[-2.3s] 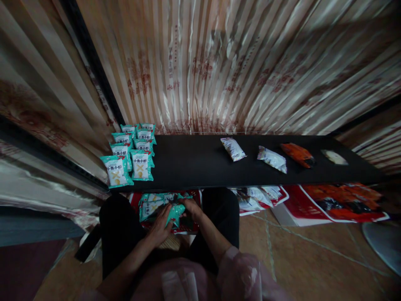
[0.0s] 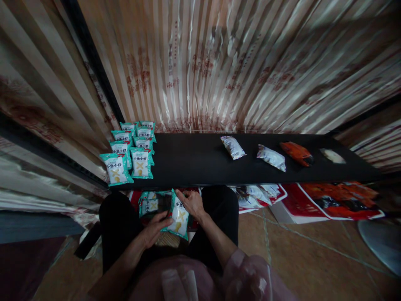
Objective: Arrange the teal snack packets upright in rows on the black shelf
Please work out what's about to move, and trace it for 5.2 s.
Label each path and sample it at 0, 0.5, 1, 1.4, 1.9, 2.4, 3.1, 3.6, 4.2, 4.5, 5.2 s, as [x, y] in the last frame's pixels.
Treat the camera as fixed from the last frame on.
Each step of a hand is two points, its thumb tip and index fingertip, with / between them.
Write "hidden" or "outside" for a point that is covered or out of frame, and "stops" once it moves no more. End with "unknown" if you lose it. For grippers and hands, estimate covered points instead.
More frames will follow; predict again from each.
teal snack packet: [177, 217] [178, 211] [178, 205] [174, 195] [177, 188] [180, 179] [180, 162] [177, 152] [177, 144] [175, 141] [172, 136]
left hand: [172, 220]/[175, 212] [178, 218]/[181, 212] [178, 212]/[179, 205] [175, 202]/[175, 195] [178, 197]/[177, 189] [174, 178]/[177, 180] [178, 160]/[176, 164] [176, 151]/[175, 155] [174, 146]/[172, 147] [172, 147]/[169, 145] [167, 142]/[164, 140]
right hand: [177, 191]/[182, 204] [174, 184]/[180, 195] [181, 178]/[179, 184] [182, 182]/[178, 186] [182, 181]/[180, 187] [184, 172]/[181, 178] [185, 156]/[181, 163] [181, 153]/[178, 158] [177, 146]/[177, 149] [177, 143]/[177, 148] [174, 140]/[175, 144]

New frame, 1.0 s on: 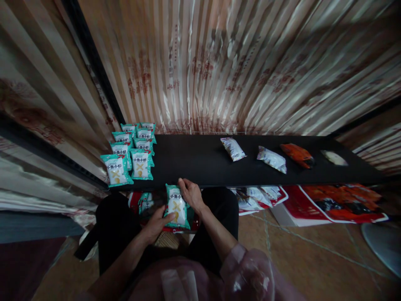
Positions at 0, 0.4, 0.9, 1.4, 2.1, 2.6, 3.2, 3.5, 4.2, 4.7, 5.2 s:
teal snack packet: [177, 207] [173, 196] [176, 190] [179, 181] [179, 164] [177, 153] [176, 145] [175, 142] [172, 137] [169, 134] [168, 132]
left hand: [177, 213]/[178, 206] [174, 203]/[174, 196] [177, 198]/[176, 190] [173, 180]/[176, 181] [178, 162]/[176, 166] [175, 152]/[174, 157] [174, 147]/[172, 149] [172, 148]/[169, 146] [167, 143]/[163, 142] [166, 147]/[163, 141] [166, 147]/[162, 140]
right hand: [180, 179]/[178, 186] [181, 184]/[177, 187] [182, 182]/[179, 188] [183, 174]/[180, 179] [185, 158]/[180, 164] [180, 154]/[177, 159] [177, 147]/[177, 150] [177, 145]/[177, 149] [174, 141]/[174, 145] [172, 138]/[171, 140] [170, 135]/[170, 138]

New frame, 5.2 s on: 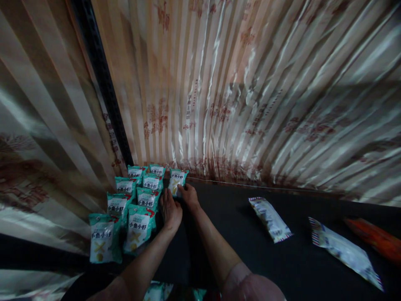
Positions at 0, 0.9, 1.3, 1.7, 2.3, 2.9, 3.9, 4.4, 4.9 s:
left hand: [173, 203]/[169, 191] [172, 203]/[169, 191] [172, 203]/[169, 191] [173, 207]/[173, 195] [173, 236]/[180, 231] [160, 289]/[167, 282] outside/[137, 300] outside/[140, 299] outside/[142, 289]
right hand: [179, 186]/[179, 187] [178, 185]/[178, 185] [177, 185]/[178, 184] [181, 189]/[185, 185] [181, 219]/[178, 215] [167, 268]/[160, 261] outside unknown

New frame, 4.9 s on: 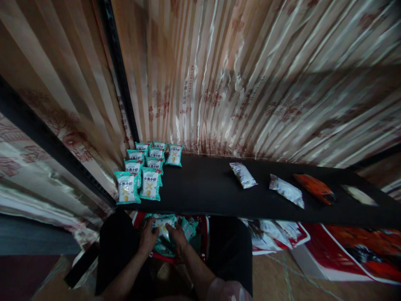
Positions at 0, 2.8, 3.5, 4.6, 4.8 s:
teal snack packet: [164, 227] [173, 239] [178, 246] [181, 226] [181, 223]
left hand: [155, 228]/[156, 220] [170, 227]/[167, 227] [175, 234]/[169, 227] [177, 216]/[173, 213] [177, 215]/[173, 212]

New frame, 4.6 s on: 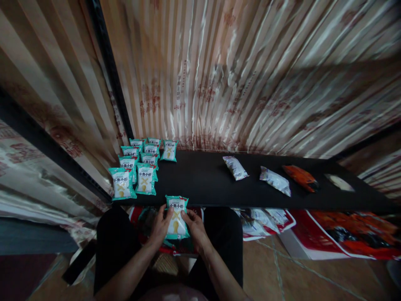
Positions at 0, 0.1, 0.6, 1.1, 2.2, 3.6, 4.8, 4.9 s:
teal snack packet: [177, 217] [176, 215] [177, 207] [175, 202] [174, 190] [173, 174] [172, 167] [171, 167]
left hand: [172, 208]/[169, 206] [172, 207]/[169, 205] [175, 205]/[169, 201] [173, 199]/[167, 195] [166, 195]/[165, 189] [167, 181]/[166, 175] [166, 175]/[166, 168] [166, 174]/[166, 167]
right hand: [182, 211]/[181, 211] [182, 210]/[181, 210] [183, 202]/[180, 202] [181, 202]/[177, 202] [179, 190]/[177, 192] [175, 176]/[176, 177] [174, 171]/[174, 169] [174, 170]/[174, 169]

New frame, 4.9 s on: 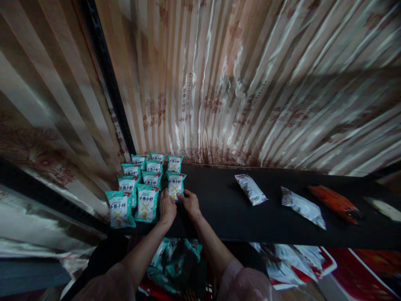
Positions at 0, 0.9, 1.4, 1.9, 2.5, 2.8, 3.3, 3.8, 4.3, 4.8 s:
teal snack packet: [175, 187] [175, 179] [173, 178] stops
left hand: [169, 198]/[169, 188] [171, 196]/[168, 182] [170, 194]/[167, 179] [170, 193]/[167, 179] [170, 193]/[167, 179] [170, 192]/[166, 179] [174, 197]/[171, 186] [172, 211]/[176, 202] [165, 239]/[170, 230] [154, 280]/[165, 267]
right hand: [178, 194]/[178, 191] [178, 186]/[179, 183] [176, 184]/[178, 180] unknown

